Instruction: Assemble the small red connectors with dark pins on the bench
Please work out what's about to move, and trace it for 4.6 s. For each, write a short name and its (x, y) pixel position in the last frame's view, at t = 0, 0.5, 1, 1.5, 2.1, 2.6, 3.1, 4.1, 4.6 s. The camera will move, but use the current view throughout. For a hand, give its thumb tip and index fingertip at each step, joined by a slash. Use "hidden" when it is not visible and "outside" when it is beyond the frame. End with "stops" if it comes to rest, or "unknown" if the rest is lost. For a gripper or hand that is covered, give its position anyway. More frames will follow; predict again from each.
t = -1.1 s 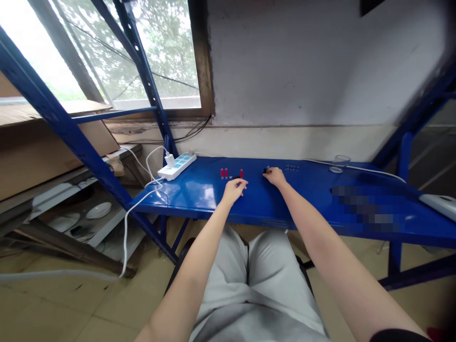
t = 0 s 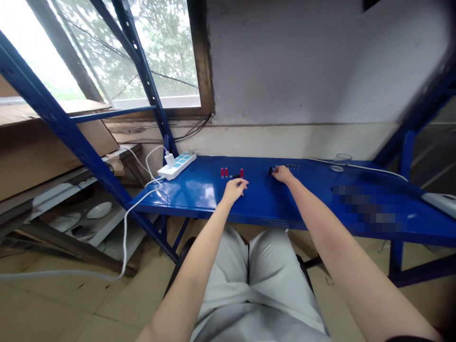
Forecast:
small red connector: (242, 173) (242, 173) (242, 173) (242, 173) (243, 172) (250, 178) (256, 180) (254, 181) (251, 179)
left hand: (246, 182)/(249, 184) (244, 181)/(246, 182) (236, 179)/(237, 175) (245, 173)/(242, 165) (242, 173)/(244, 172) (246, 175)/(248, 173) (253, 179)/(254, 176) (250, 177)/(252, 176) (247, 175)/(248, 175)
right hand: (274, 175)/(273, 175) (273, 176)/(274, 176) (275, 165)/(273, 163) (265, 178)/(261, 176) (265, 178)/(261, 177) (265, 177)/(262, 176) (263, 177)/(264, 184) (263, 177)/(261, 181) (268, 175)/(265, 179)

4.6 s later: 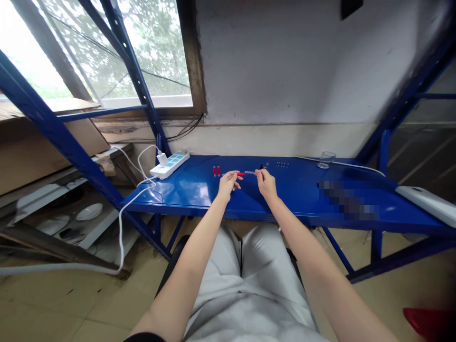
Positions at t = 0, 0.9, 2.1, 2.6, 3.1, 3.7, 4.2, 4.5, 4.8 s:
small red connector: (241, 176) (245, 178) (263, 171) stops
left hand: (237, 173)/(239, 172) (243, 176)/(244, 177) (239, 178)/(240, 180) (239, 179)/(241, 181) (240, 179)/(242, 181) (240, 179)/(242, 181) (240, 179)/(242, 181) (239, 179)/(242, 181) (228, 174)/(231, 178)
right hand: (258, 172)/(255, 176) (244, 182)/(243, 182) (263, 176)/(263, 177) (262, 173)/(263, 173) (261, 173)/(263, 172) (264, 175)/(265, 174) stops

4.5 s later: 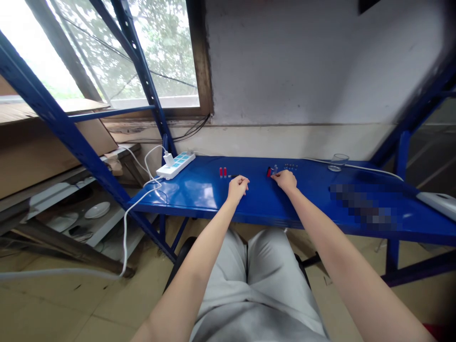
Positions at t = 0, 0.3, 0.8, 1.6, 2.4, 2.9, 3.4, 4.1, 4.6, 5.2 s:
dark connector with clear tip: (233, 176) (233, 176) (233, 176) hidden (240, 174) (247, 179) (255, 181) stops
left hand: (247, 181)/(249, 183) (235, 175)/(238, 179) unknown
right hand: (271, 176)/(275, 178) (271, 176)/(275, 178) (264, 174)/(264, 176) (258, 179)/(254, 180) (256, 179)/(254, 179) (259, 176)/(259, 185) (261, 176)/(260, 186) (259, 176)/(259, 186) (260, 176)/(258, 179) (258, 176)/(256, 182)

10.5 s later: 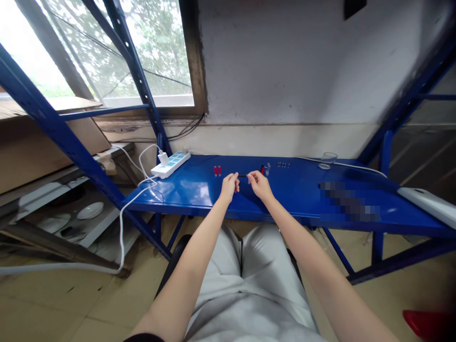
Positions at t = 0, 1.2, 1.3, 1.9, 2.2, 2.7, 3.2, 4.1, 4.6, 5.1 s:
dark connector with clear tip: (242, 177) (243, 174) (244, 174) (245, 177) (246, 180) (266, 173) stops
right hand: (249, 175)/(249, 179) (246, 178)/(246, 181) (246, 179)/(246, 181) (245, 181)/(244, 182) (244, 183)/(243, 183) (262, 178)/(263, 180) (263, 176)/(264, 178) stops

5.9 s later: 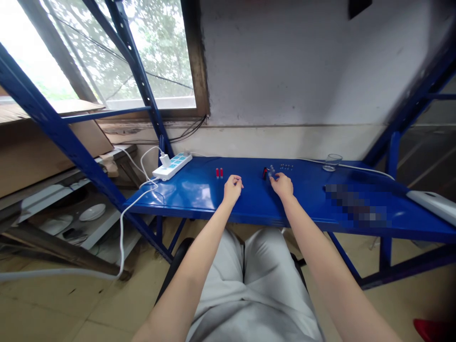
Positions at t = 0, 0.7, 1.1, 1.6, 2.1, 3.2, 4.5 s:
small red connector: (222, 173) (222, 173) (220, 170) (229, 174) (239, 178) (246, 181) (248, 184)
left hand: (240, 182)/(241, 180) (220, 180)/(219, 171) (224, 180)/(219, 167) (224, 175)/(221, 168) (236, 174)/(238, 175) (244, 180)/(245, 179) (247, 182)/(246, 182)
right hand: (271, 178)/(275, 176) (275, 175)/(275, 175) (276, 172)/(275, 173) (276, 172)/(275, 173) (263, 177)/(261, 176) (252, 181)/(254, 183) (249, 185)/(250, 184)

